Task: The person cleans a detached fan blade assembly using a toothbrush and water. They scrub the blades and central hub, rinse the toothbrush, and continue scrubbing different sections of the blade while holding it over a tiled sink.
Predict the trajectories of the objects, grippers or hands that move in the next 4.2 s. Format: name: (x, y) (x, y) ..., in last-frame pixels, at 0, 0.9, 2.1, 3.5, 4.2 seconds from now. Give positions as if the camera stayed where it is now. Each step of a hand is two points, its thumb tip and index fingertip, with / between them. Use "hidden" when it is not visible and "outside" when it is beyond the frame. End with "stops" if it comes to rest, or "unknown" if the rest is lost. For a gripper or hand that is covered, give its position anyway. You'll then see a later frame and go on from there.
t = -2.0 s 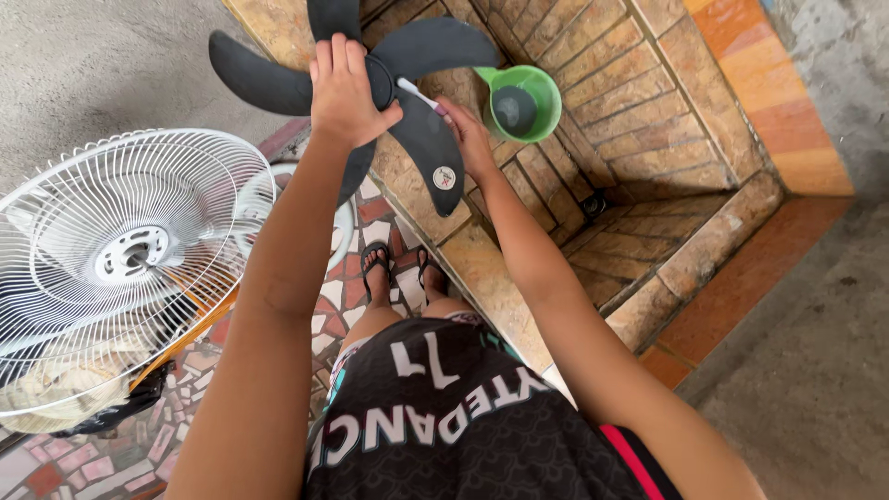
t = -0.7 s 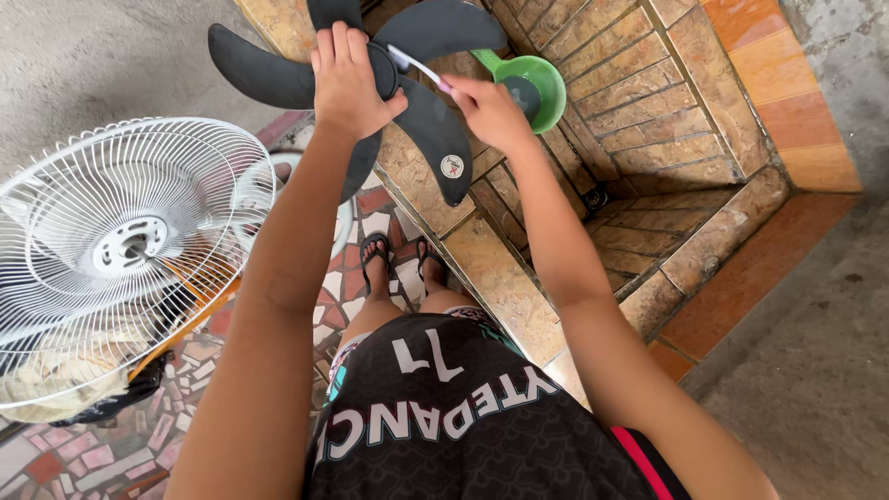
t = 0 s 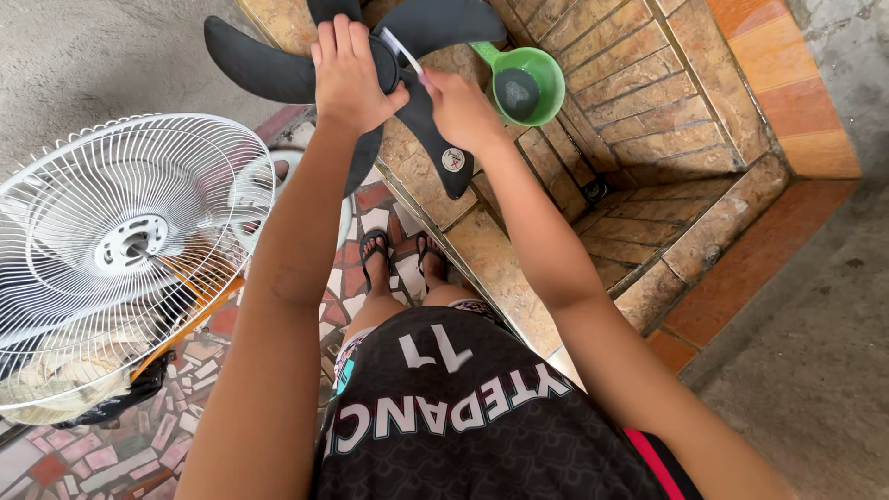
dark gray fan blade assembly: (365, 67) (363, 73) (363, 78) (351, 82) (351, 78)
white and pink toothbrush: (413, 61) (405, 71) (412, 97) (437, 61) (477, 54)
left hand: (400, 89)/(363, 34) (388, 101)/(377, 53) (380, 108)/(376, 58) (372, 108)/(361, 61) (371, 105)/(362, 59)
right hand: (432, 89)/(424, 78) (436, 115)/(424, 81) (437, 137)/(424, 104) (461, 102)/(449, 61) (484, 103)/(480, 63)

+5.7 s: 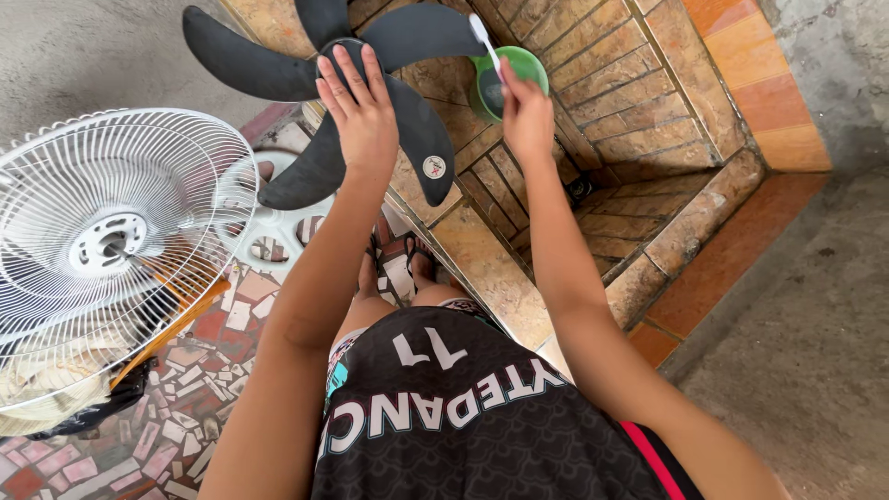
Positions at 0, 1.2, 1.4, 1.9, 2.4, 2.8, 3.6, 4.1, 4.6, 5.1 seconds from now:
dark gray fan blade assembly: (347, 69) (298, 53) (303, 57) (294, 50) (289, 49) (306, 49) stops
white and pink toothbrush: (493, 56) (461, 35) (505, 47) (505, 57) (504, 65) (481, 120) (479, 116) (470, 122) (472, 116) (471, 125)
left hand: (363, 98)/(360, 53) (440, 101)/(440, 97) (408, 75)/(418, 79) (407, 77)/(419, 71) (405, 70)/(415, 64) (428, 68)/(433, 70) (427, 76)/(439, 74) (425, 79)/(437, 80) stops
right hand: (507, 88)/(502, 57) (460, 76)/(464, 44) (506, 75)/(508, 54) (510, 116)/(510, 116) (515, 94)/(513, 76) (501, 146)/(490, 117) (494, 147)/(488, 120) stops

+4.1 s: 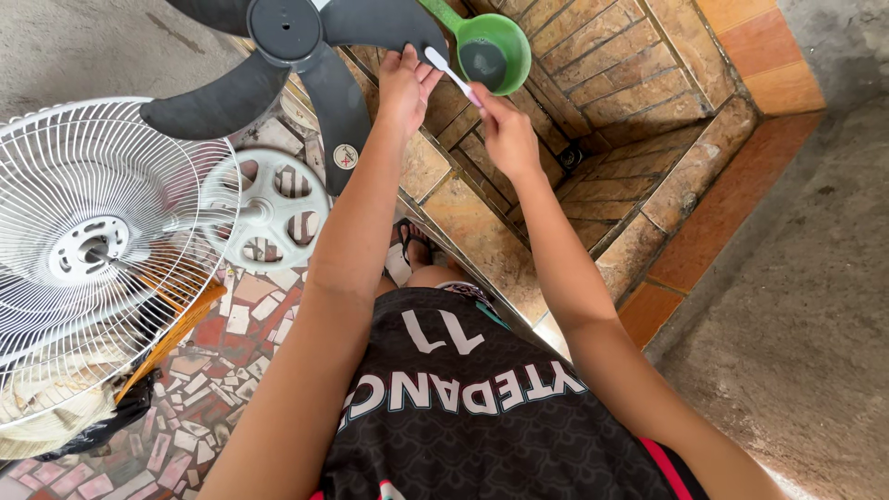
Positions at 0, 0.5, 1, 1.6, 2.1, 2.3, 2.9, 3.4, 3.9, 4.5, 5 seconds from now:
dark gray fan blade assembly: (285, 26) (285, 27) (282, 27) (274, 24) (278, 25) (281, 20) (284, 10) outside outside outside outside
white and pink toothbrush: (460, 83) (461, 77) (461, 87) (450, 79) (470, 33) (464, 9) outside outside outside outside outside
left hand: (408, 46)/(420, 47) (407, 47)/(419, 43) (404, 46)/(416, 45) (399, 45)/(412, 40) (399, 43)/(412, 42) (402, 48)/(406, 50) (325, 32)/outside outside outside outside outside
right hand: (486, 107)/(475, 80) (487, 106)/(472, 81) (480, 110)/(471, 80) (470, 110)/(465, 82) (471, 70)/(472, 51) (456, 46)/(456, 37) (446, 37)/(444, 25) outside outside (487, 71)/(491, 66) (515, 9)/(506, 2)

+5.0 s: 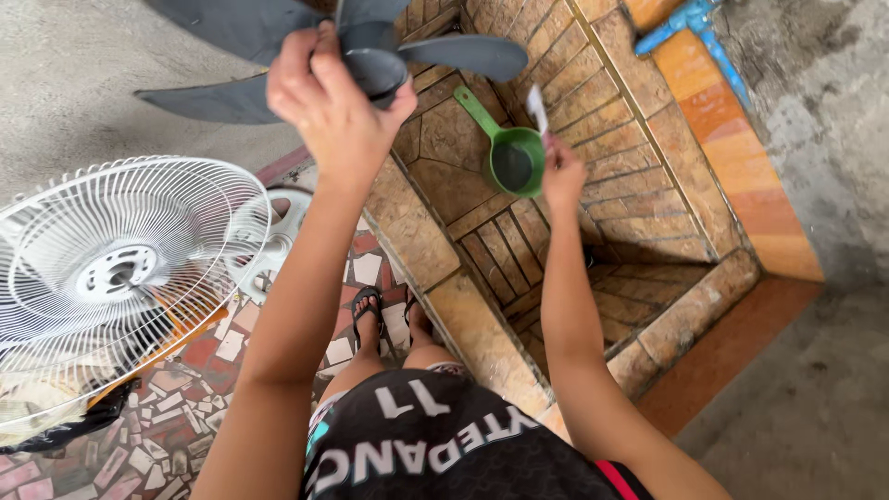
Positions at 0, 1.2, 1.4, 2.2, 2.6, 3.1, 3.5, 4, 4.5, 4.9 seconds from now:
dark gray fan blade assembly: (364, 69) (382, 67) (381, 69) (377, 69) (375, 70) (369, 68) (367, 70) (352, 64) (334, 74) (329, 68)
white and pink toothbrush: (543, 125) (478, 110) (479, 115) (478, 120) (472, 118) (469, 115) (484, 115) (502, 115) (490, 115) (520, 124)
left hand: (395, 75)/(325, 29) (425, 65)/(374, 62) (425, 65)/(370, 68) unknown
right hand: (549, 148)/(543, 140) (499, 144)/(493, 111) (504, 152)/(497, 117) (497, 159)/(497, 123) (485, 164)/(483, 126) (493, 161)/(495, 123) (498, 155)/(494, 119) (509, 153)/(515, 119) (500, 150)/(507, 118) (515, 151)/(531, 121)

